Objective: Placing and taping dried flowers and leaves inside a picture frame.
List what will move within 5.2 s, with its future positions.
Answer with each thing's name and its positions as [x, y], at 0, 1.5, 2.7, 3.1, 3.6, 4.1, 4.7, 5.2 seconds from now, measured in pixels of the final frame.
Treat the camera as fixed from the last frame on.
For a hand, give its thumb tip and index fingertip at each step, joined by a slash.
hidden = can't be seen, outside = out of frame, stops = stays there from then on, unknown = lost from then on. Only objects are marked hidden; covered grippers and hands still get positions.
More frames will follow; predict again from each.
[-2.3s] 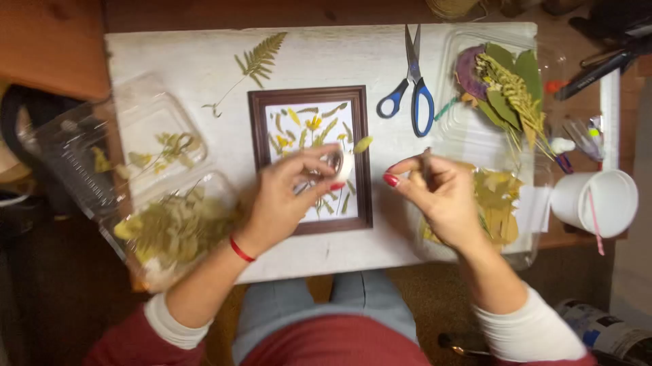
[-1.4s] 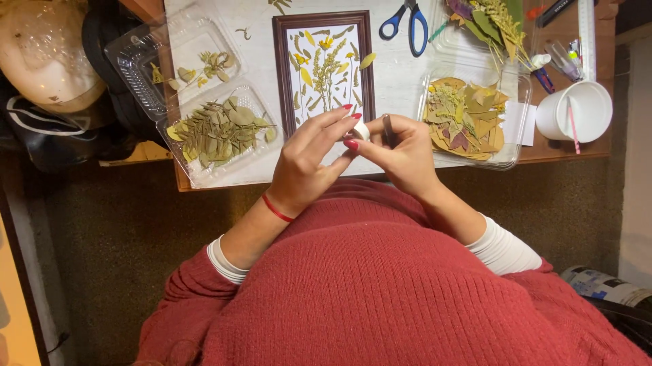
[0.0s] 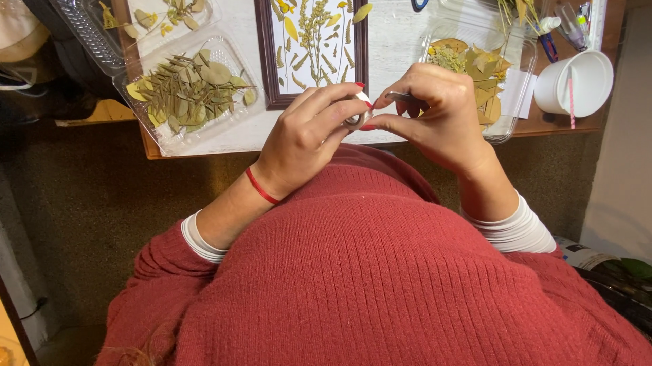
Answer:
white tape roll: [359, 111] [354, 101] [343, 95] [342, 98] [342, 96] [335, 95] [342, 112] [342, 113]
metal tweezers: [401, 97] [402, 93] [396, 105] [392, 107] [393, 108] [418, 96] [415, 97] [405, 86]
left hand: [352, 128]/[364, 106] [353, 124]/[362, 109] [344, 118]/[349, 108] [338, 120]/[357, 120] [348, 129]/[344, 111] [342, 121]/[342, 115] [341, 143]/[345, 135] [342, 142]/[348, 137]
right hand: [367, 121]/[384, 103] [361, 118]/[380, 108] [355, 112]/[373, 104] [357, 114]/[366, 105] [355, 115]/[365, 108] [420, 94]/[393, 112] [388, 113]/[413, 88] [386, 115]/[402, 86]

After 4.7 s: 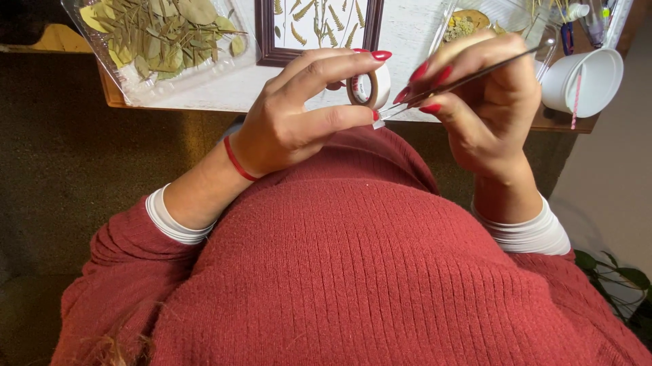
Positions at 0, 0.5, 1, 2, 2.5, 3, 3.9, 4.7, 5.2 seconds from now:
white tape roll: [369, 86] [367, 87] [368, 85] [369, 82] [363, 71] [354, 60] [369, 78] [359, 69] [361, 74]
metal tweezers: [458, 80] [443, 66] [445, 68] [448, 68] [467, 95] [444, 109] [432, 124] [446, 151] [438, 141]
left hand: [361, 123]/[370, 114] [360, 121]/[373, 116] [356, 114]/[370, 114] [355, 115]/[370, 114] [357, 107]/[373, 103] [363, 97]/[366, 91] [362, 114]/[368, 111] [343, 106]/[362, 101] [348, 110]/[363, 107]
right hand: [425, 95]/[457, 69] [416, 96]/[438, 65] [412, 102]/[440, 77] [414, 95]/[447, 68] [431, 81]/[445, 88] [445, 93]/[453, 98] [386, 117]/[398, 109] [391, 119]/[413, 98] [386, 112]/[401, 101]

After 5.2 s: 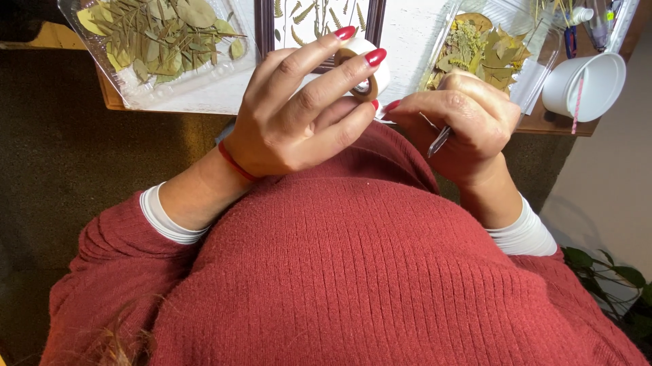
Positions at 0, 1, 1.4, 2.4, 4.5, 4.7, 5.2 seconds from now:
white tape roll: [364, 70] [368, 72] [368, 74] [341, 28] [307, 3] [316, 11] [356, 49]
metal tweezers: [441, 139] [435, 152] [433, 167] [435, 9] [409, 17] stops
blue and black scissors: hidden hidden hidden hidden outside outside [473, 83]
left hand: [349, 106]/[366, 103] [340, 115]/[363, 103] [343, 119]/[364, 106] [347, 64]/[349, 53] [313, 40]/outside [316, 47]/[314, 1] [351, 81]/[364, 75]
right hand: [388, 109]/[404, 98] [386, 118]/[407, 103] [389, 110]/[411, 114] [431, 23]/[445, 23] outside outside [497, 87]/[496, 44]

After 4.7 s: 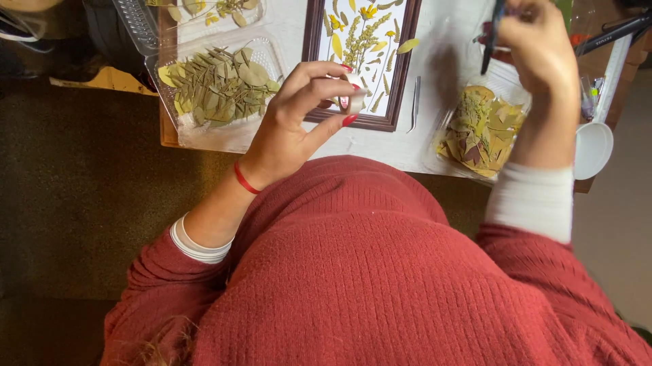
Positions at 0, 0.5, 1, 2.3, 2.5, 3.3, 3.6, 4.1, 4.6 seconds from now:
white tape roll: [350, 94] [381, 122] [390, 135] [373, 82] [329, 57] [311, 65] [313, 62] [302, 97] [288, 92]
blue and black scissors: [492, 36] [473, 148] [464, 159] [431, 137] [426, 119] [408, 114] [408, 116] [418, 124] [347, 148]
left hand: [347, 117]/[351, 88] [375, 144]/[387, 142] [379, 164]/[397, 159] [355, 101]/[356, 60] [331, 79]/[323, 42] [342, 108]/[302, 46] [339, 112]/[304, 51] [309, 129]/[296, 85] [299, 126]/[281, 82]
right hand: [495, 25]/[501, 9] [491, 152]/[488, 122] [475, 160]/[476, 134] [455, 148]/[442, 120] [452, 134]/[443, 110] [436, 113]/[422, 90] [430, 116]/[427, 97] [439, 137]/[434, 114] [374, 152]/[356, 134]

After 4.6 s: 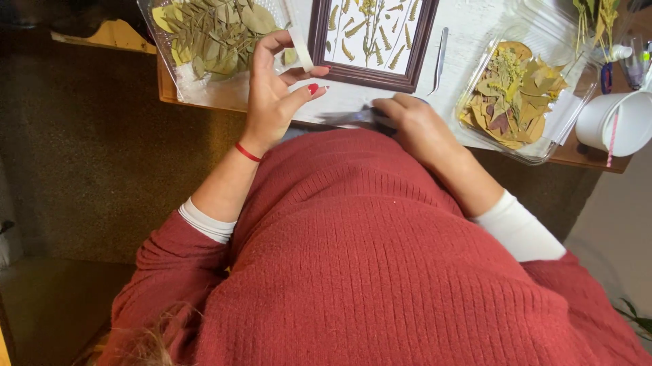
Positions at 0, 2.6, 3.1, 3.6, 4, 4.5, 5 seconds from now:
white tape roll: [300, 49] [324, 28] [325, 25] [331, 32] [358, 42] [360, 45] [379, 54]
blue and black scissors: [365, 117] [357, 102] [357, 102] [357, 102] [360, 102] [395, 110] [483, 92]
left hand: [311, 90]/[293, 36] [329, 76]/[313, 6] [329, 73]/[313, 4] [333, 50]/[323, 14] [361, 61]/[358, 22] [363, 65]/[360, 26] [382, 95]/[384, 71]

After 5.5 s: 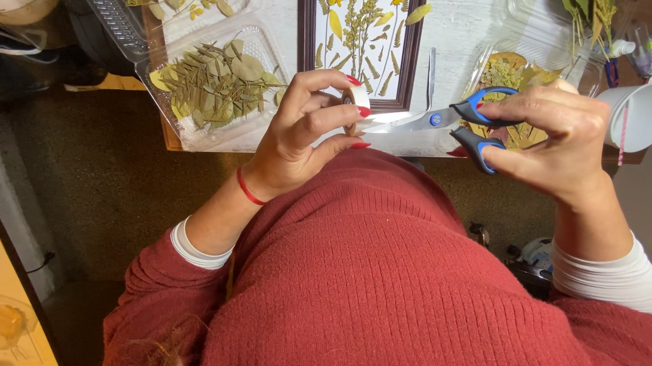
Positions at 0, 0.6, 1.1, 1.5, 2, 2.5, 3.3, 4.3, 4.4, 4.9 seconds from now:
white tape roll: [357, 103] [355, 104] [352, 99] [335, 92] [328, 66] [334, 25] [378, 23] outside stops
blue and black scissors: [445, 119] [439, 116] [435, 114] [464, 92] outside outside outside stops
small piece of clear tape: hidden hidden hidden hidden hidden hidden [372, 16] [418, 78] [424, 100] [421, 138]
left hand: [363, 140]/[359, 117] [362, 140]/[361, 119] [358, 134]/[356, 115] [346, 118]/[330, 75] [336, 91]/[325, 39] [343, 61]/[337, 36] [379, 47]/outside [397, 87]/[410, 64] [400, 107]/[419, 84] [389, 143]/[413, 131]
right hand: [488, 133]/[488, 107] [481, 134]/[481, 104] [479, 133]/[480, 114] [467, 129]/[482, 99] unknown

